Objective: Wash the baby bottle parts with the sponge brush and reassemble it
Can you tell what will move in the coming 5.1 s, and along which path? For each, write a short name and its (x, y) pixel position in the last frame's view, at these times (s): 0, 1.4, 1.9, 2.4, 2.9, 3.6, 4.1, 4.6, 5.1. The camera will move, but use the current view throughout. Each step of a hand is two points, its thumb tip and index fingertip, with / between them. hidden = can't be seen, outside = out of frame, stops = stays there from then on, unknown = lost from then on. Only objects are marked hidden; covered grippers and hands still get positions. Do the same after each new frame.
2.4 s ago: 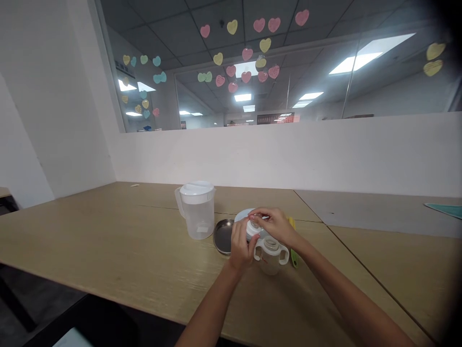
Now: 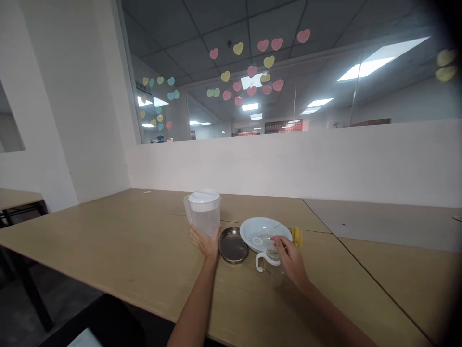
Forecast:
translucent plastic pitcher with lid: (204, 214) (235, 210) (239, 211) (247, 219) (215, 204) (203, 211) (204, 215) stops
left hand: (218, 225)/(192, 222) (236, 230)/(222, 211) (237, 231)/(218, 214) (237, 233)/(226, 216) (225, 222)/(200, 212) (217, 221)/(192, 217) (250, 234)/(254, 231) (271, 242)/(271, 238) (270, 233)/(265, 236)
right hand: (276, 240)/(270, 241) (279, 243)/(272, 247) (278, 243)/(271, 246) (278, 242)/(271, 246) (278, 242)/(271, 246) (276, 240)/(271, 246) (296, 242)/(298, 249) (297, 251)/(296, 252) (296, 251)/(295, 252)

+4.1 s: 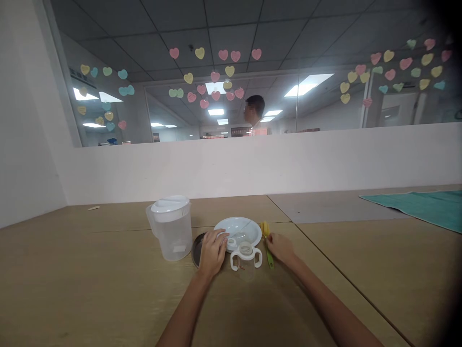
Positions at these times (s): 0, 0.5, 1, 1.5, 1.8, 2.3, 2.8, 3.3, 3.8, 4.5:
yellow sponge brush with green handle: (268, 243) (265, 238) (265, 239) (267, 225) (259, 215) (245, 221) (247, 220) (244, 224) (238, 231) (236, 231)
bottle straw with weighted ball: hidden hidden (241, 236) (223, 228) (222, 227) (227, 233) (226, 233) (225, 233) (224, 235) (222, 234)
left hand: (224, 239)/(229, 235) (245, 243)/(245, 239) (243, 234)/(240, 238) (225, 224)/(226, 227) (230, 228)/(228, 226) (230, 229)/(233, 228) (229, 229)/(233, 229) (228, 230)/(232, 231) (227, 232)/(230, 236) (226, 234)/(228, 238)
right hand: (267, 238)/(269, 244) (268, 246)/(267, 247) (268, 246)/(267, 248) (273, 236)/(271, 236) (269, 227)/(264, 226) (263, 233)/(257, 227) (262, 233)/(256, 227) (250, 251)/(243, 241) (251, 250)/(245, 243) (251, 243)/(250, 239)

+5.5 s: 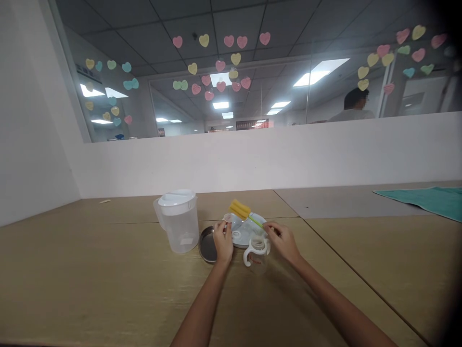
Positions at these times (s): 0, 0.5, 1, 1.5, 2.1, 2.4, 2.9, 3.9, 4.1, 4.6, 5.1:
yellow sponge brush with green handle: (248, 215) (250, 213) (247, 230) (259, 216) (260, 217) (260, 219) (257, 225) (256, 220) (256, 223) (254, 226) (255, 215)
bottle straw with weighted ball: (227, 221) (229, 219) (217, 220) (208, 223) (208, 230) (207, 234) (207, 242) stops
left hand: (229, 223)/(232, 223) (231, 221)/(231, 220) (218, 216)/(216, 216) (212, 221)/(210, 224) (211, 237)/(214, 234) (211, 236)/(214, 235) (233, 228)/(236, 229) (241, 233)/(236, 220) (241, 233)/(238, 225) (240, 232)/(239, 223) (234, 226)/(229, 215)
right hand: (266, 226)/(262, 229) (269, 221)/(265, 221) (264, 231)/(261, 232) (277, 226)/(271, 221) (278, 226)/(272, 221) (277, 227)/(271, 224) (275, 229)/(268, 229) (274, 227)/(268, 224) (274, 228)/(268, 226) (272, 230)/(265, 229) (278, 225)/(270, 223)

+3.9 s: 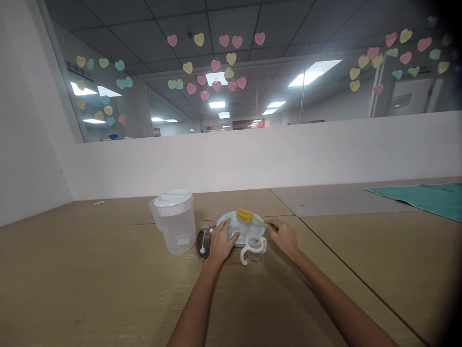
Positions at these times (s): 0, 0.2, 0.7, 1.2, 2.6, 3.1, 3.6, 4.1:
clear plastic bottle cap: (230, 229) (232, 232) (231, 231) (227, 224) (229, 223) (209, 228) (211, 230) hidden
left hand: (238, 232)/(233, 220) (238, 232)/(235, 225) (237, 232)/(236, 222) (231, 226)/(226, 215) (230, 225)/(226, 215) (212, 228)/(204, 216) (213, 236)/(215, 231) (222, 226)/(228, 223)

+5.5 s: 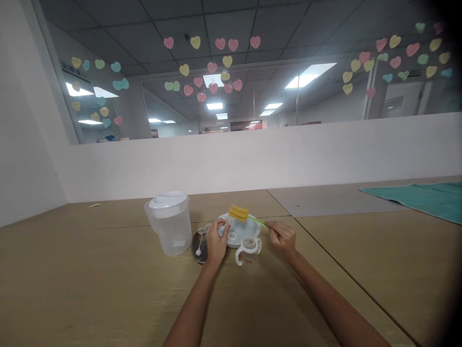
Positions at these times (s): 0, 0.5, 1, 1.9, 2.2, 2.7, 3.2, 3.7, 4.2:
yellow sponge brush with green handle: (248, 217) (246, 217) (248, 229) (244, 232) (244, 225) (244, 221) (241, 229) (245, 219) (244, 222)
white bottle collar ring: (232, 237) (232, 237) (232, 237) (224, 237) (223, 234) (223, 228) (223, 227) (204, 229) hidden
clear silicone nipple: (224, 227) (204, 230) (205, 231) hidden hidden hidden hidden hidden hidden
left hand: (228, 225)/(226, 223) (206, 228)/(206, 227) (208, 240)/(212, 242) (228, 235)/(227, 234) (228, 232)/(226, 231) (227, 231)/(222, 222) (226, 226)/(222, 217) (208, 225)/(206, 222) unknown
right hand: (273, 227)/(263, 226) (272, 228)/(262, 226) (269, 232)/(262, 232) (266, 231)/(259, 232) (268, 227)/(261, 228) (267, 226)/(261, 225) (263, 230)/(258, 231) (268, 225)/(262, 225) (267, 226)/(261, 227)

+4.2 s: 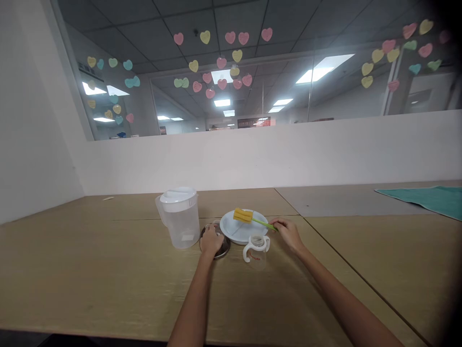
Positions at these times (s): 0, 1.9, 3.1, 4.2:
clear baby bottle with white handles: (257, 251) (249, 229) (239, 231) (277, 251)
yellow sponge brush with green handle: (252, 219) hidden (261, 228) (283, 216)

